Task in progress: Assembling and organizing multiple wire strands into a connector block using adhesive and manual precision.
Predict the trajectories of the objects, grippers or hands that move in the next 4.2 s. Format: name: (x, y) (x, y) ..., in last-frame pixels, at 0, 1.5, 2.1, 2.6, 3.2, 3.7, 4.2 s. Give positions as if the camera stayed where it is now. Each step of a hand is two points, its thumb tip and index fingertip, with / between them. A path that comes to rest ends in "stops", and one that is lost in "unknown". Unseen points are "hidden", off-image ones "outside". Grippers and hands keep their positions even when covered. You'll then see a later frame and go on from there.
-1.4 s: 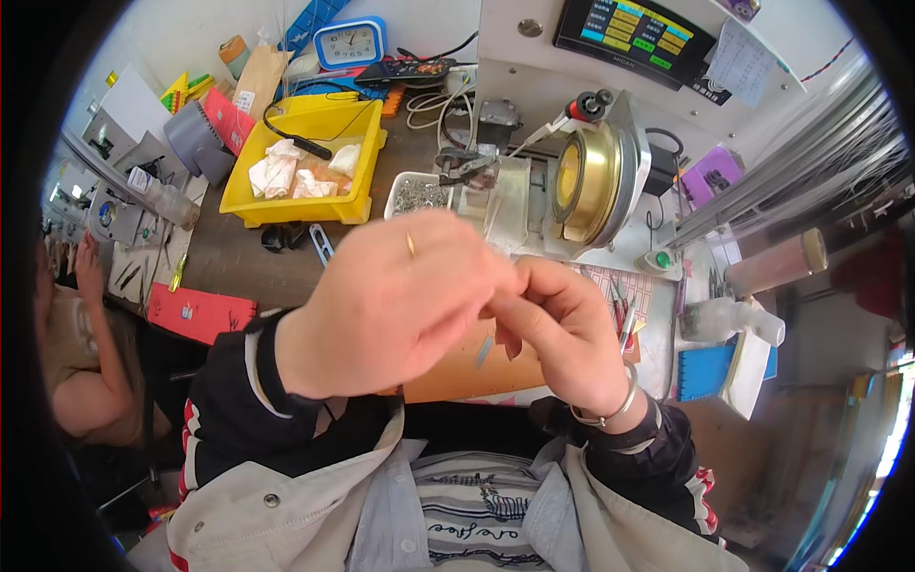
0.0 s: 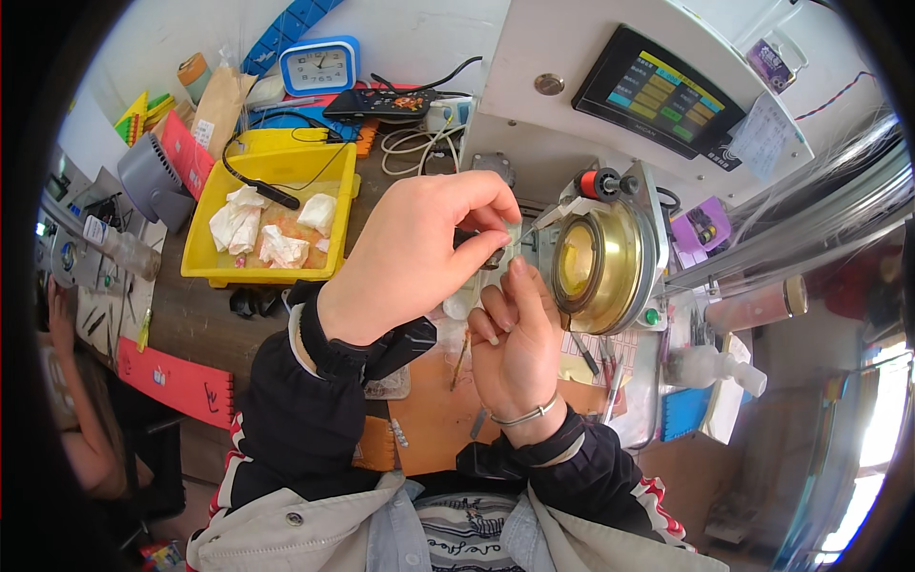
thin clear strand: (513, 249) (503, 244) (499, 245) (495, 245) (529, 365) (647, 326) (507, 385)
left hand: (496, 237)/(501, 220) (484, 241)/(492, 237) (443, 328)/(419, 240) (464, 322)/(405, 224) (452, 258)/(486, 237) (439, 257)/(460, 238) (455, 241)/(468, 236)
right hand: (519, 261)/(516, 279) (502, 246)/(493, 252) unknown

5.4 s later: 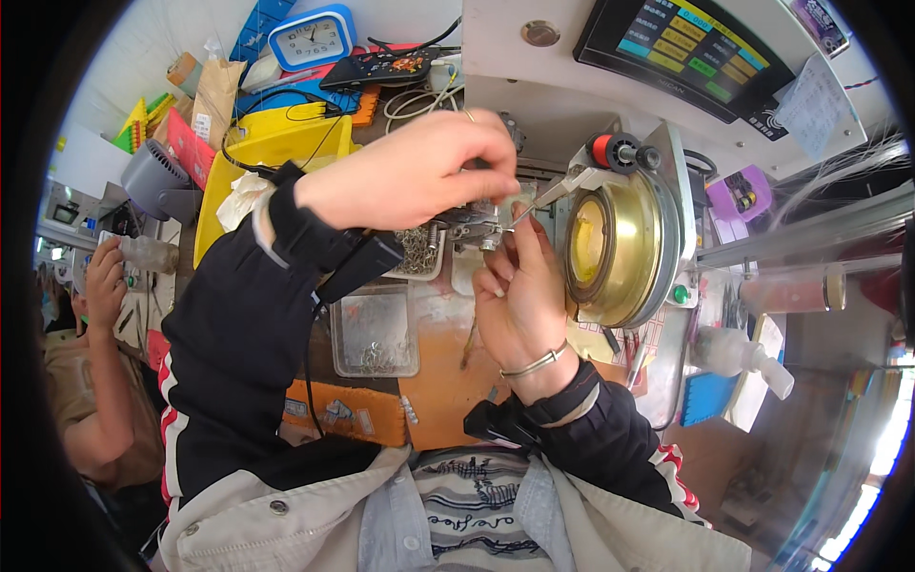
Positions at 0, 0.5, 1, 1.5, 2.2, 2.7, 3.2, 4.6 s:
long glue swab stick: (472, 337) (472, 337) (472, 337) (472, 337) hidden hidden hidden (576, 323)
thin clear strand: (516, 209) (522, 263) (505, 214) (516, 210) (535, 295) hidden hidden (515, 285)
left hand: (499, 182)/(486, 179) (505, 296)/(497, 292) (481, 206)/(489, 187) (495, 181)/(495, 172) (502, 313)/(524, 295) (523, 308)/(533, 295) (484, 300)/(497, 288) (495, 294)/(502, 289)
right hand: (528, 212)/(519, 208) (525, 242)/(512, 252) (506, 249)/(495, 254) (521, 238)/(508, 245) (534, 345)/(535, 359) (502, 349)/(507, 341) (522, 331)/(520, 308) (607, 408)/(609, 384)

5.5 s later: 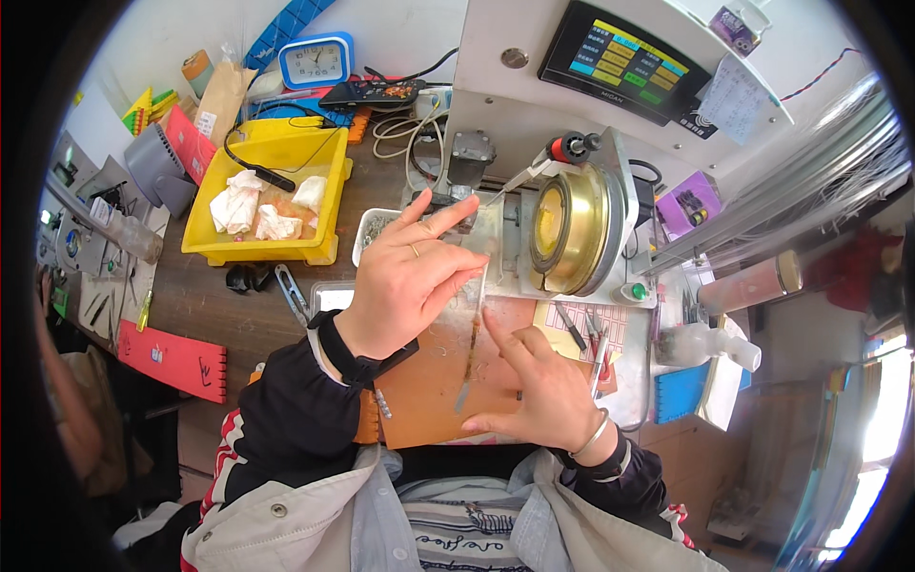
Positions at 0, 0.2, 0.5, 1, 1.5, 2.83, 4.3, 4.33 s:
white corded pen tool: (599, 357) (596, 366) (603, 370) (595, 368) (595, 383) stops
left hand: (468, 266)/(478, 264) (467, 263)/(473, 261) (475, 263)/(480, 259) (467, 274)/(478, 263) (461, 282)/(475, 276) stops
right hand: (479, 418)/(493, 320) (574, 390)/(605, 337) (580, 384)/(614, 338) (564, 402)/(590, 363) (564, 402)/(584, 375) (568, 401)/(582, 380) stops

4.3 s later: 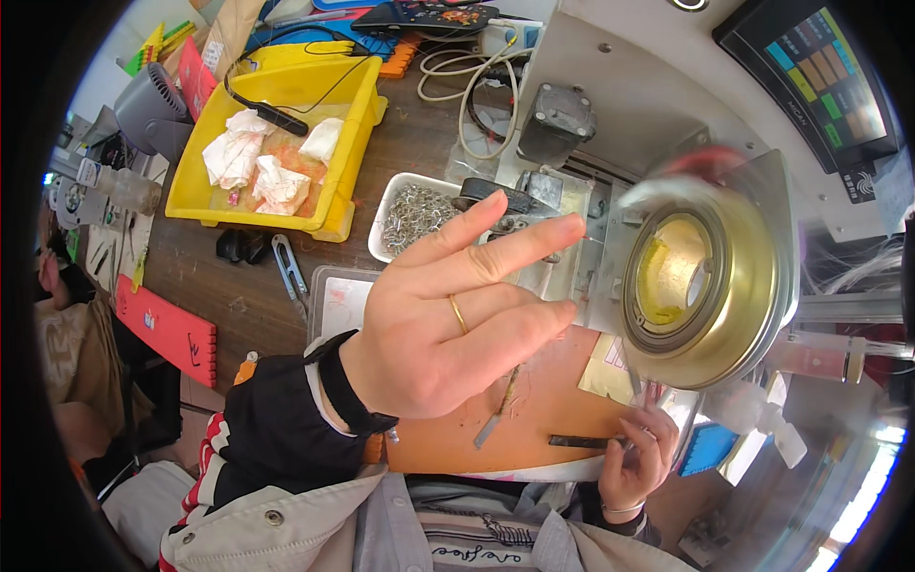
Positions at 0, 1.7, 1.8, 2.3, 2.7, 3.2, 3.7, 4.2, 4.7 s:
black tweezers: (582, 442) (582, 442) (582, 442) (582, 442) (582, 442) (591, 436) (751, 511) (796, 525) (774, 520)
white corded pen tool: (636, 426) (647, 407) (650, 405) (663, 417) (669, 401) (687, 388) stops
thin clear strand: (575, 309) (534, 279) (538, 275) (548, 281) (552, 278) (553, 275) (565, 291) (567, 297) (564, 304)
left hand: (523, 326)/(547, 317) (505, 273)/(525, 276) (500, 262)/(525, 268) (524, 272)/(538, 277) (517, 262)/(544, 265) (525, 264)/(545, 267) (534, 290)/(548, 294) (539, 295)/(555, 299) (527, 299)/(541, 300)
right hand: (607, 439)/(622, 425) (617, 438)/(642, 421) (622, 434)/(649, 416) (643, 426)/(677, 399) (662, 419)/(698, 379) (607, 443)/(613, 431) (757, 499)/(755, 474) (842, 463)/(781, 411) (790, 489)/(779, 436)

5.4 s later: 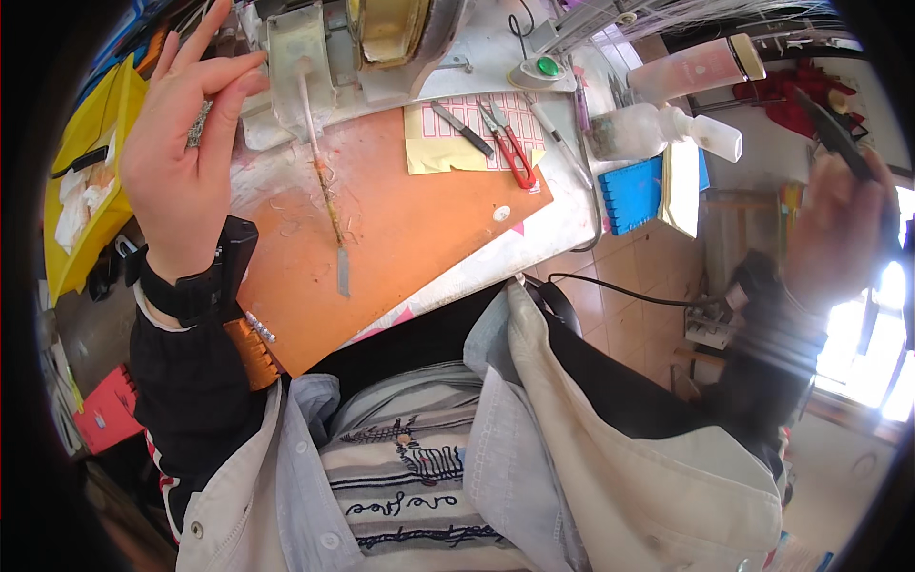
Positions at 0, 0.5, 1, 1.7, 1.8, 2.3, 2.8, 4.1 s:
black tweezers: (836, 136) hidden hidden outside outside outside outside (472, 161)
thin clear strand: (266, 64) (256, 71) (270, 69) (294, 67) (299, 68) (308, 69) (305, 89) hidden
left hand: (230, 72)/(255, 53) (224, 79)/(245, 58) (233, 92)/(240, 77) (276, 122)/(274, 86) (278, 128)/(277, 87) (291, 126)/(289, 82) (258, 139)/(261, 101) (73, 156)/(74, 156)
right hand: (870, 189)/(858, 132) (817, 236)/(819, 228) unknown

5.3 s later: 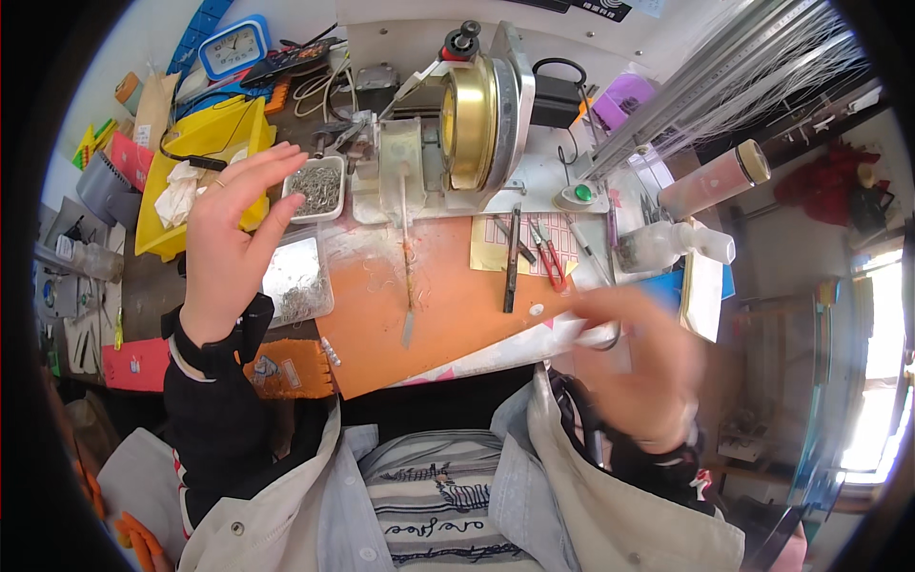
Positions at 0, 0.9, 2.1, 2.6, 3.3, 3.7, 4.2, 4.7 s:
red-handled thread snips: (548, 255) (574, 254) (415, 194) (408, 182) (408, 171) (414, 206) (589, 270) (530, 267)
thin clear strand: hidden hidden (366, 136) (387, 117) (387, 120) (319, 72) (212, 131) hidden
left hand: (289, 195)/(297, 150) (323, 143)/(336, 93) (354, 140)/(342, 129) (375, 120)/(365, 123) (377, 121)/(366, 128) (306, 85)/(297, 90) (197, 139)/(200, 134) (236, 172)/(248, 199)
right hand: (598, 345)/(614, 315) (586, 267)/(589, 240) (444, 159)/(394, 197) (433, 150)/(392, 183) (422, 151)/(409, 190) (434, 176)/(399, 225) (585, 282)/(582, 252) (509, 398)/(439, 321)

